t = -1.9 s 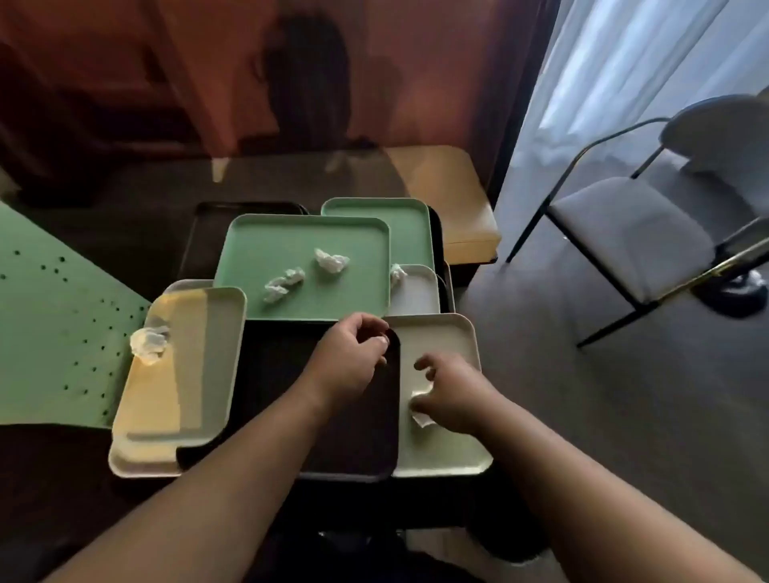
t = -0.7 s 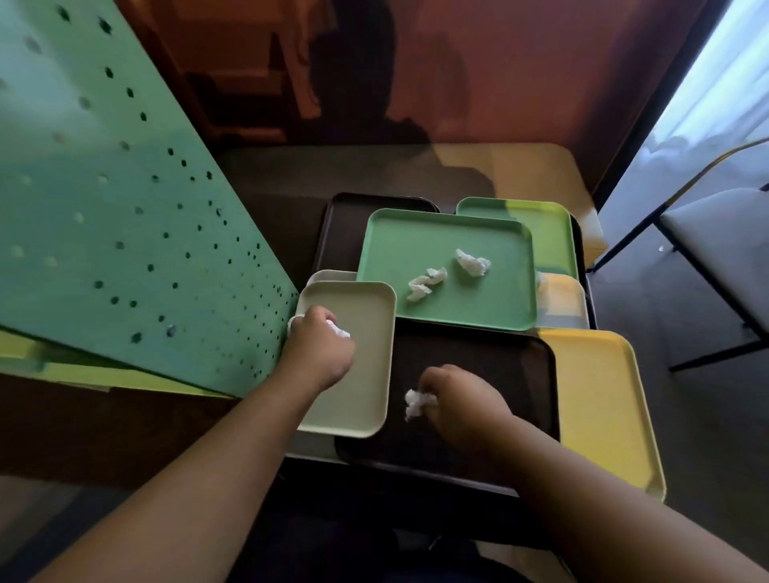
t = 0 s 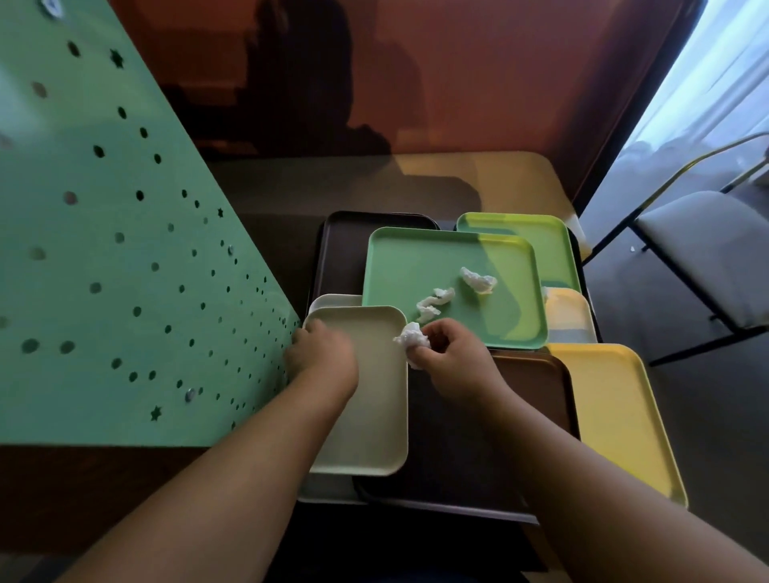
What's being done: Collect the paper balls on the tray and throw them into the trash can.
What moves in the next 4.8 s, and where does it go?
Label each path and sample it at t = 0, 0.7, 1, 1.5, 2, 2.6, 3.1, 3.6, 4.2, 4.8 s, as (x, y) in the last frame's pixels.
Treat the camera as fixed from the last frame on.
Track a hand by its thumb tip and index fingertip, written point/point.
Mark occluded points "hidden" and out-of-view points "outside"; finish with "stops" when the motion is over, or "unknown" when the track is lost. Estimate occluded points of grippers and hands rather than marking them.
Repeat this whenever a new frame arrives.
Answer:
crumpled white paper ball: (381, 314) (410, 270) (432, 273) (451, 280) (512, 305) (634, 334) outside outside (758, 582) hidden
twisted white paper ball: (434, 303) (423, 313) (456, 289) hidden hidden hidden hidden hidden hidden hidden
left hand: (335, 349)/(320, 331) (423, 271)/(418, 273) (458, 263)/(443, 279) (477, 271)/(465, 276) (518, 295)/(519, 293) (657, 303)/(641, 313) outside outside (757, 577)/(726, 534) outside
right hand: (408, 342)/(418, 344) (433, 314)/(428, 305) (448, 296)/(443, 283) (467, 306)/(457, 287) (553, 304)/(541, 288) (654, 342)/(627, 316) outside outside outside/(732, 577) outside

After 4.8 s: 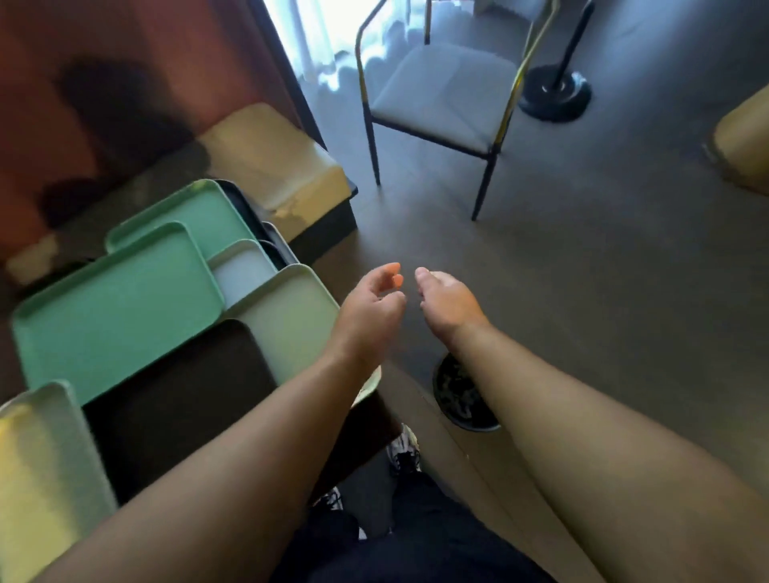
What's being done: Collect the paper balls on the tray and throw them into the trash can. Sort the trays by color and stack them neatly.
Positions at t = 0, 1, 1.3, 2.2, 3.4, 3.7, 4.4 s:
small beige tray: (298, 327) (286, 300) (171, 310) (44, 478) (125, 460) (167, 435) (173, 434)
brown tray: (180, 409) (180, 409) (180, 409) (180, 409) (180, 409) (180, 409) (173, 443)
left hand: (403, 300)/(398, 272) (243, 337)/(215, 295) (121, 373)/(126, 350) (17, 549)/outside (11, 504)/(32, 491) (76, 504)/(91, 494) (62, 517)/(67, 513)
right hand: (419, 269)/(413, 293) (333, 254)/(326, 254) (222, 275)/(213, 274) (78, 437)/(87, 442) (155, 416)/(158, 416) (227, 400)/(216, 394) (239, 390)/(258, 344)

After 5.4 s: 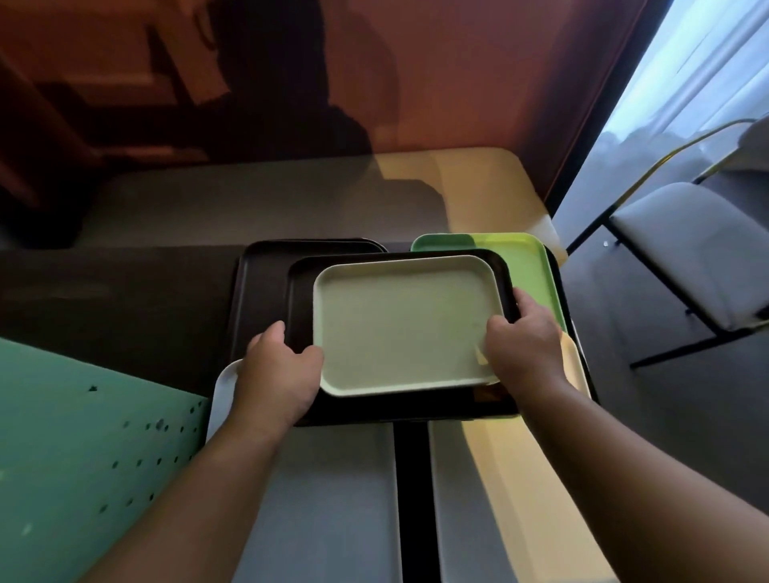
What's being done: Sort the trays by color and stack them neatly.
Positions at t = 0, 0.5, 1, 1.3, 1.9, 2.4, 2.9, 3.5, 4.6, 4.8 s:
small beige tray: (408, 325) (416, 329) (434, 328) (486, 346) (459, 456) (498, 500) (505, 452) (524, 445) (493, 357) (492, 358)
brown tray: (402, 337) (407, 344) (437, 367) (559, 428) (560, 525) (621, 582) (653, 540) (624, 516) (538, 337) (536, 334)
white tray: (517, 475) (517, 475) (517, 475) (517, 475) (542, 474) (582, 423) (623, 428) hidden hidden hidden
left hand: (307, 344)/(275, 316) (324, 353)/(292, 317) (272, 280)/(234, 293) (445, 363)/(435, 373) (393, 472)/(389, 468) (415, 493)/(433, 499) (430, 423)/(437, 412) (443, 361)/(467, 384) (446, 308)/(426, 321) (454, 318)/(406, 314)
right hand: (497, 321)/(502, 295) (491, 332)/(516, 303) (535, 358)/(524, 353) (560, 412)/(563, 377) (622, 485)/(620, 467) (639, 472)/(633, 472) (675, 472)/(653, 444) (627, 438)/(593, 443) (564, 339)/(561, 354) (565, 341)/(565, 352)

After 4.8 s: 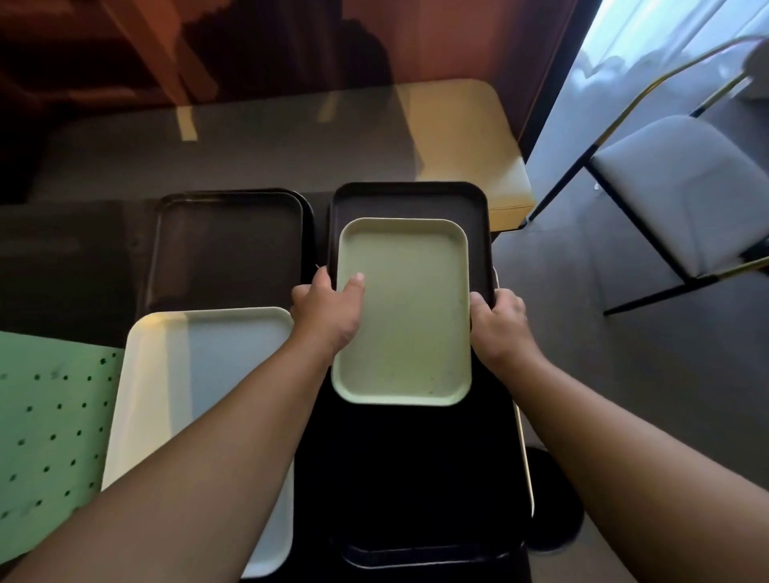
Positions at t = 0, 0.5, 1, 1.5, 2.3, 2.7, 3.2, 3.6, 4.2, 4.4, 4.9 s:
small beige tray: (402, 310) (399, 312) (266, 380) (210, 454) (207, 403) (226, 311) (219, 306) (243, 295) (427, 372) (446, 397) (443, 411)
brown tray: (408, 288) (404, 298) (267, 358) (211, 434) (204, 385) (224, 295) (220, 294) (247, 278) (444, 318) (463, 346) (448, 372)
green tray: hidden hidden hidden hidden hidden hidden hidden hidden hidden (476, 272) (454, 306)
green tray: hidden hidden hidden hidden hidden hidden hidden hidden hidden (493, 279) (469, 323)
white tray: hidden hidden hidden hidden hidden hidden hidden hidden hidden (475, 254) (451, 287)
white tray: (204, 421) (204, 421) (204, 421) (204, 421) (225, 531) (249, 421) (243, 413) (247, 425) (407, 289) (478, 229) (452, 261)
brown tray: (226, 252) (226, 252) (226, 252) (226, 252) (226, 252) hidden hidden hidden hidden (482, 217) (454, 255)
left hand: (357, 272)/(321, 268) (357, 293)/(341, 294) (198, 370)/(194, 354) (141, 451)/(119, 420) (114, 391)/(128, 369) (166, 299)/(177, 309) (159, 283)/(164, 300) (170, 250)/(166, 244) (352, 384)/(336, 291) (376, 415)/(339, 311) (376, 432)/(334, 329)
right hand: (474, 294)/(481, 304) (449, 301)/(460, 290) (340, 367)/(352, 325) (264, 429)/(308, 383) (278, 399)/(268, 380) (273, 310)/(270, 295) (273, 297)/(282, 285) (307, 288)/(310, 268) (499, 401)/(527, 308) (518, 407)/(550, 332) (510, 421)/(525, 352)

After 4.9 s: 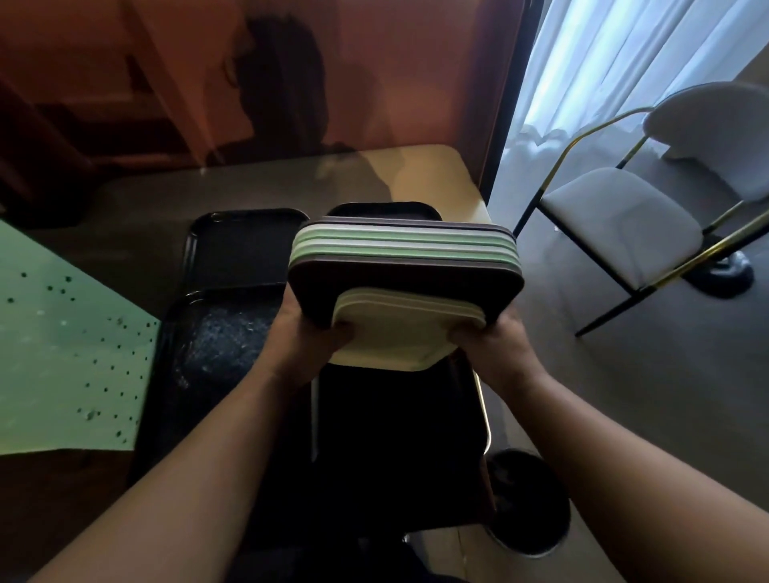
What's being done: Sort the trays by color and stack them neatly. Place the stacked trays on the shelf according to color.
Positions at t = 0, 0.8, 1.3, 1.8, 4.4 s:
small beige tray: (402, 329) (357, 225) outside hidden hidden
brown tray: (405, 301) (370, 217) outside hidden hidden
left hand: (354, 334)/(325, 274) (300, 98)/(312, 174) unknown
right hand: (450, 334)/(462, 295) (433, 141)/(428, 186) unknown

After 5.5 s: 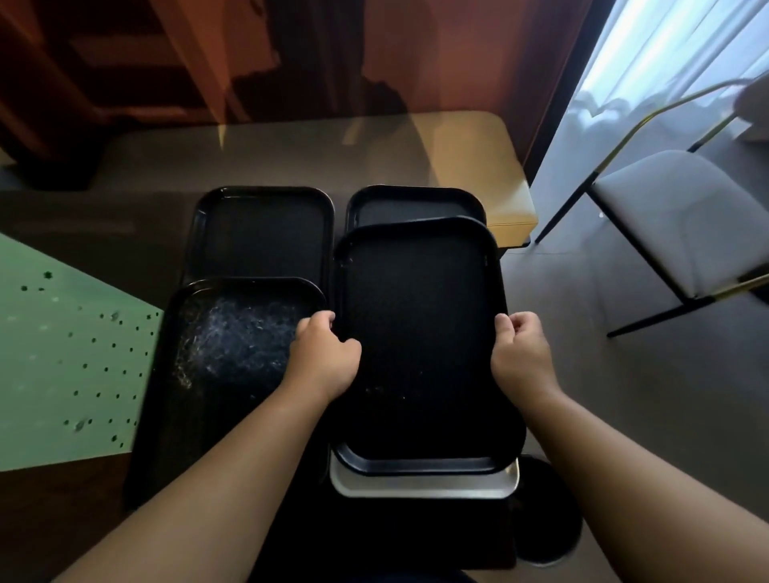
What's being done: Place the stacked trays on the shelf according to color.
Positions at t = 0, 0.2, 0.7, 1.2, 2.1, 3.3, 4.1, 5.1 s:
black tray: (423, 343) (414, 276) (405, 249) (411, 253) (74, 560) outside (156, 462) (286, 323)
black tray: (416, 207) (418, 219) (422, 251) (427, 284) hidden hidden hidden hidden
scuffed black tray: (228, 385) (228, 385) (228, 385) (228, 385) (172, 398) (139, 429) hidden hidden
black tray: (262, 236) (262, 236) (262, 236) (262, 236) (262, 236) (262, 236) (262, 236) (253, 280)
left hand: (348, 341)/(329, 311) (347, 306)/(330, 279) (368, 301)/(352, 273) (383, 283)/(351, 266) (158, 450)/(147, 432) (106, 519)/(107, 484) (205, 414)/(198, 386) (224, 377)/(184, 345)
right hand: (503, 313)/(498, 325) (499, 268)/(492, 278) (488, 276)/(490, 269) (494, 277)/(486, 270) (364, 345)/(361, 358) (366, 388)/(374, 385) (405, 351)/(401, 359) (444, 307)/(440, 314)

